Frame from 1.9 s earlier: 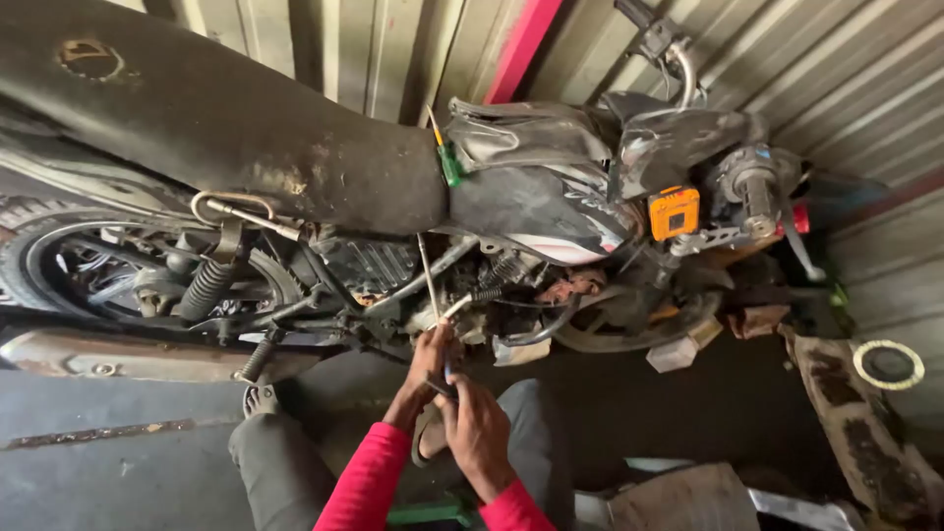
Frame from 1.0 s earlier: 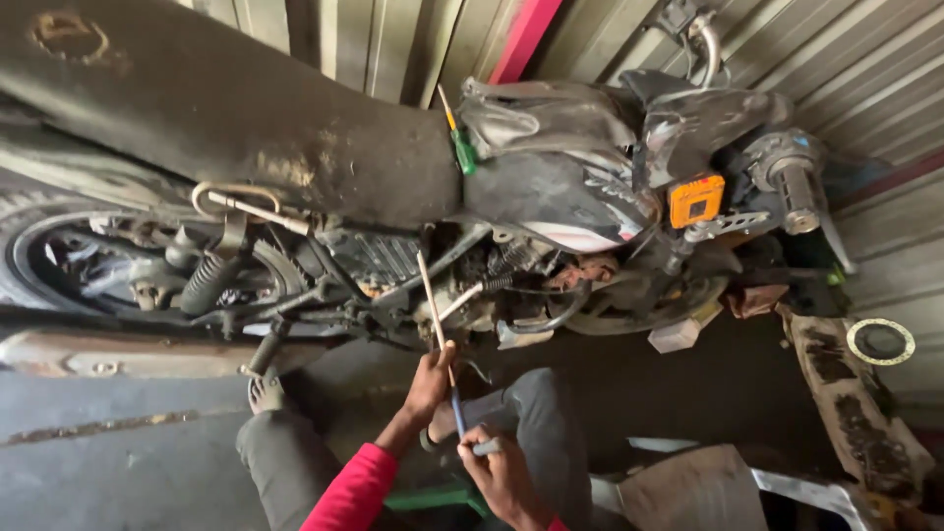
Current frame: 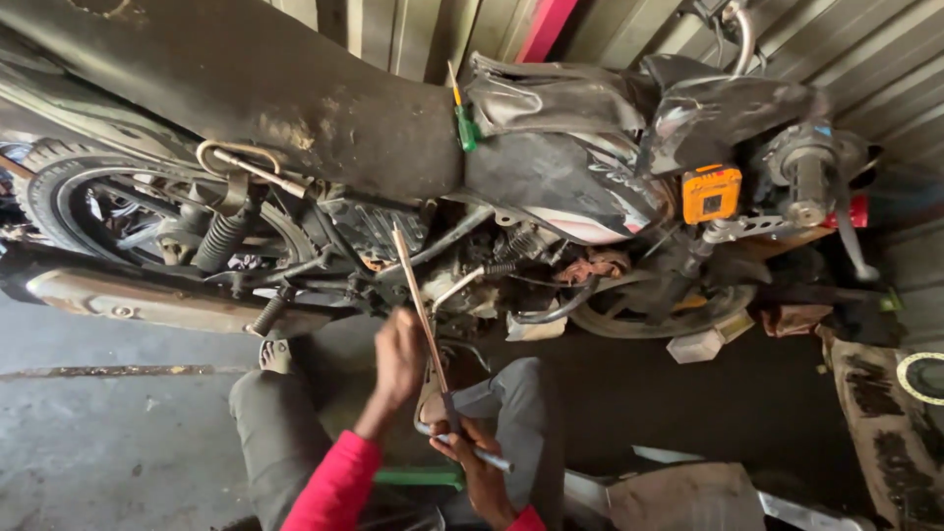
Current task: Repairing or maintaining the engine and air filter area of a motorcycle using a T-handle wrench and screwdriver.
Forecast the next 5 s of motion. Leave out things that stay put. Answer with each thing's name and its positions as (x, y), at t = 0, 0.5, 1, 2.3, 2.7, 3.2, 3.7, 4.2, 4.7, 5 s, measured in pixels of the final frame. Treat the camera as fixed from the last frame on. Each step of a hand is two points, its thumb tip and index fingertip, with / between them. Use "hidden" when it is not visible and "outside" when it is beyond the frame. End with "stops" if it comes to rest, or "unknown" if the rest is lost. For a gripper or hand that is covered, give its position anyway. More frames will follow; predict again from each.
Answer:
T-handle wrench with blue grip: (431, 345) (465, 346) (461, 350) (439, 314) (437, 306) (438, 307) (443, 306) (433, 301) (434, 296) (434, 285)
left hand: (407, 314)/(418, 329) (388, 250)/(360, 265) (389, 244)/(350, 263) (379, 247)/(347, 268) (379, 246)/(348, 265) (381, 248)/(351, 268) (384, 250)/(351, 266) (396, 258)/(361, 266) (400, 276)/(399, 269) (442, 281)/(451, 307)
right hand: (454, 434)/(445, 417) (465, 435)/(459, 419) (463, 433)/(460, 420) (438, 391)/(439, 376) (435, 380)/(438, 364) (436, 384)/(440, 363) (438, 381)/(449, 363) (421, 368)/(437, 346) (436, 354)/(427, 336) (442, 352)/(426, 329)

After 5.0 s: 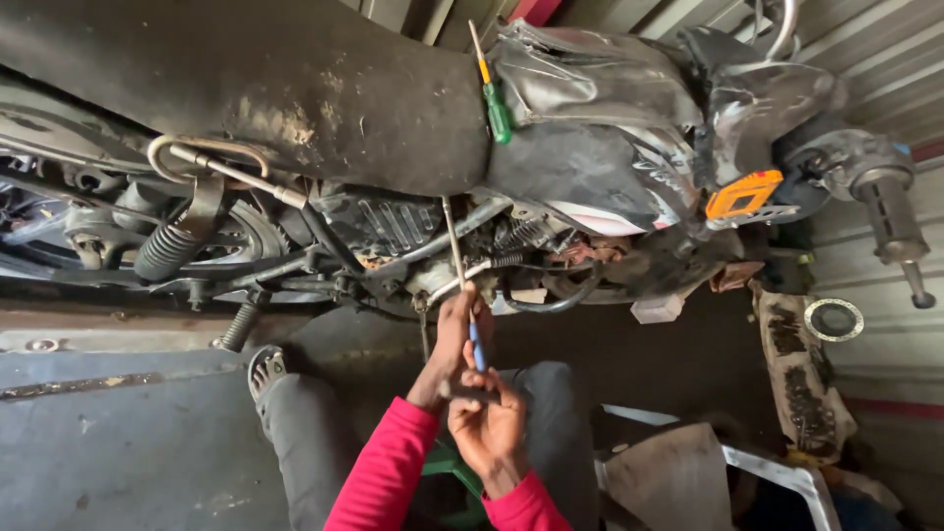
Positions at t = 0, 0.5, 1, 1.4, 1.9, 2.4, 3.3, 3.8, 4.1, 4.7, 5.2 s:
T-handle wrench with blue grip: (465, 292) (467, 300) (479, 300) (478, 296) (482, 288) (477, 292) (477, 301) (480, 285) (481, 294) (487, 279) (485, 290)
left hand: (467, 284)/(480, 312) (469, 278)/(474, 305) (477, 270)/(483, 292) (478, 265)/(480, 287) (477, 252)/(480, 278) (478, 257)/(473, 281) (472, 252)/(473, 273) (477, 244)/(481, 267) (474, 246)/(477, 268) (479, 231)/(485, 254) (477, 228)/(479, 240)
right hand: (493, 371)/(468, 345) (462, 394)/(482, 384) (541, 363)/(529, 374) (485, 398)/(490, 371) (525, 367)/(511, 358) (479, 398)/(480, 374) (466, 433)/(464, 411) (519, 355)/(502, 362) (543, 385)/(529, 368) (496, 350)/(489, 344) (496, 424)/(518, 403)

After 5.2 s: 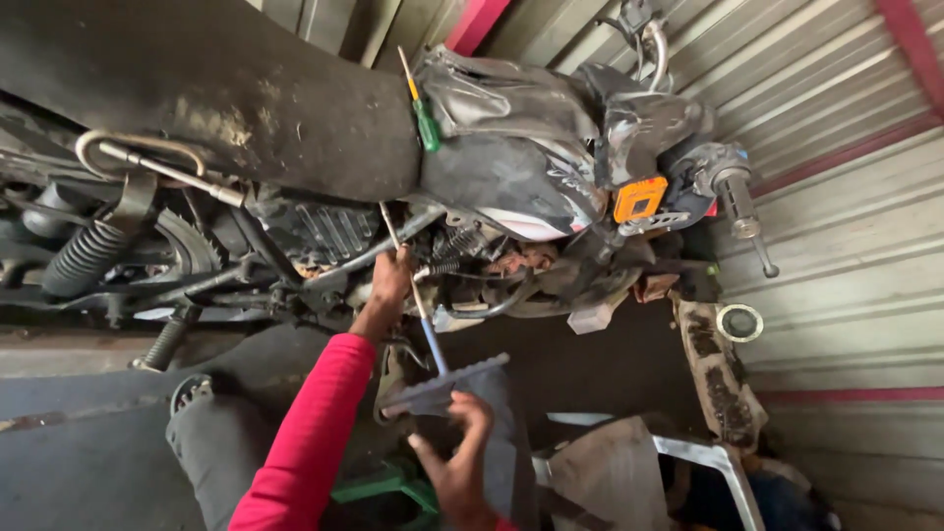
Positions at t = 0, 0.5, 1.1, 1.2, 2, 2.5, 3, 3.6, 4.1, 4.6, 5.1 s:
left hand: (406, 241)/(409, 253) (404, 237)/(411, 257) (400, 239)/(406, 258) (400, 239)/(406, 260) (414, 258)/(422, 281) (410, 263)/(418, 283) (406, 267)/(412, 292) (408, 265)/(412, 289) (409, 260)/(415, 283) stops
right hand: (425, 417)/(446, 395) (424, 346)/(420, 358) (421, 412)/(452, 388) (412, 388)/(407, 366) (485, 338)/(470, 314) (428, 391)/(412, 374) (400, 361)/(390, 372) (416, 403)/(409, 385) (440, 348)/(427, 352) (451, 414)/(479, 390) (384, 374)/(396, 371)

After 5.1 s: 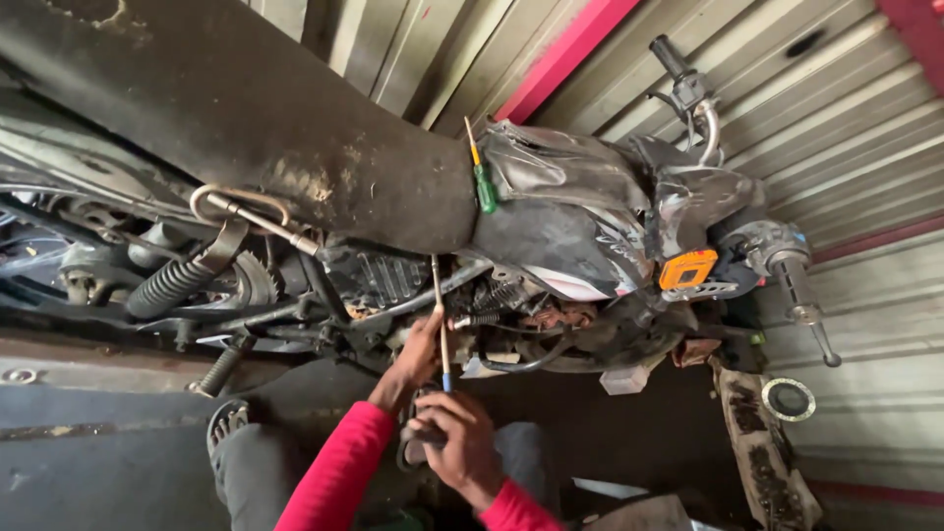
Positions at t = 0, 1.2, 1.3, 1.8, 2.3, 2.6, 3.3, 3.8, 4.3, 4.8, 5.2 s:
T-handle wrench with blue grip: (443, 342) (469, 344) (471, 339) (473, 316) (456, 339) (465, 322) (479, 358) (498, 395) (514, 413) (537, 427) (483, 421)
green plastic stool: (395, 522) (395, 522) (395, 522) (397, 508) (367, 465) (376, 475) (399, 526) stops
left hand: (441, 308)/(450, 330) (438, 330)/(440, 349) (424, 348)/(426, 363) (454, 511)/(437, 500) (457, 389)/(469, 377) (428, 426)/(417, 427) (359, 417)/(367, 434) (407, 333)/(413, 334) (436, 325)/(441, 337) (351, 311)/(356, 327) (387, 334)/(377, 338)
right hand: (414, 420)/(424, 418) (496, 391)/(483, 389) (520, 381)/(503, 382) (515, 357)/(505, 356) (506, 386)/(491, 388) (507, 381)/(492, 386) (521, 407)/(494, 390) (571, 460)/(555, 460) (607, 479)/(591, 489) (619, 471)/(595, 479) (493, 409)/(491, 394)

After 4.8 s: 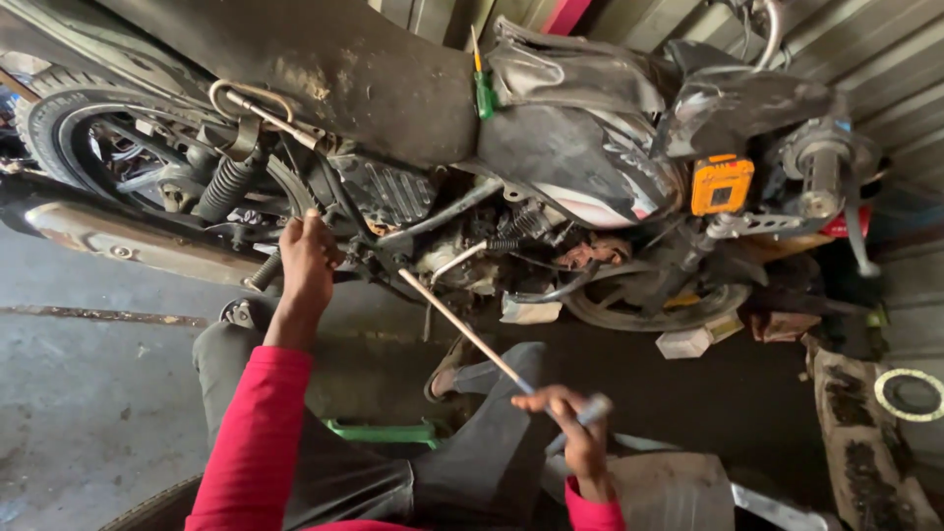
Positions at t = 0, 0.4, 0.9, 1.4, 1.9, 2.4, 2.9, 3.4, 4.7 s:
T-handle wrench with blue grip: (481, 345) (432, 334) (414, 280) (420, 246) (419, 246) (431, 265) (407, 309) (407, 290) (422, 309)
left hand: (310, 211)/(316, 228) (370, 250)/(363, 253) (357, 201)/(337, 194) (351, 197)/(355, 206) (355, 204)/(353, 201) (358, 243)/(350, 244) (389, 276)/(390, 287) (399, 280)/(403, 292) (301, 179)/(297, 181)
right hand: (561, 403)/(537, 408) (444, 324)/(445, 310) (421, 258)/(440, 213) (423, 219)/(442, 204) (428, 215)/(445, 204) (429, 257)/(447, 265) (401, 299)/(410, 292) (403, 297)/(410, 292) (426, 298)/(430, 308)

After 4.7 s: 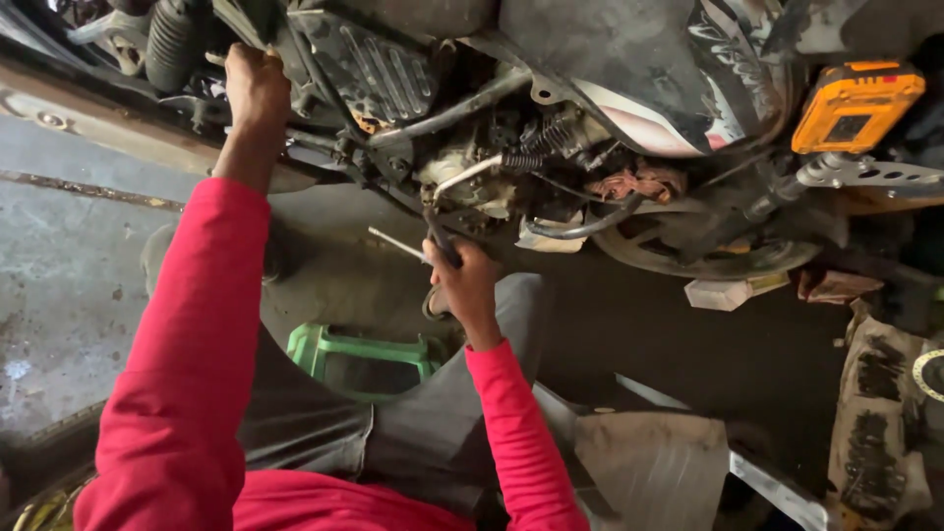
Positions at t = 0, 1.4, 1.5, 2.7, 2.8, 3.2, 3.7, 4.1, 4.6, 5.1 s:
T-handle wrench with blue grip: (419, 255) (400, 250) (401, 252) (384, 262) (379, 264) (303, 205) (290, 146) (289, 144) (289, 141) (256, 129)
left hand: (273, 53)/(269, 55) outside outside (290, 10)/(288, 23) (291, 45)/(295, 58) (334, 241)/(351, 254) (314, 159)/(337, 159) (309, 145)/(335, 147) (307, 143)/(333, 142) (226, 195)/(241, 176)
right hand: (425, 244)/(430, 254) (407, 256)/(413, 267) (406, 257)/(412, 268) (399, 269)/(405, 280) (403, 273)/(404, 282) (318, 335)/(318, 321) (225, 279)/(231, 259) (221, 258)/(227, 235) (220, 252)/(226, 228) (207, 234)/(205, 207)

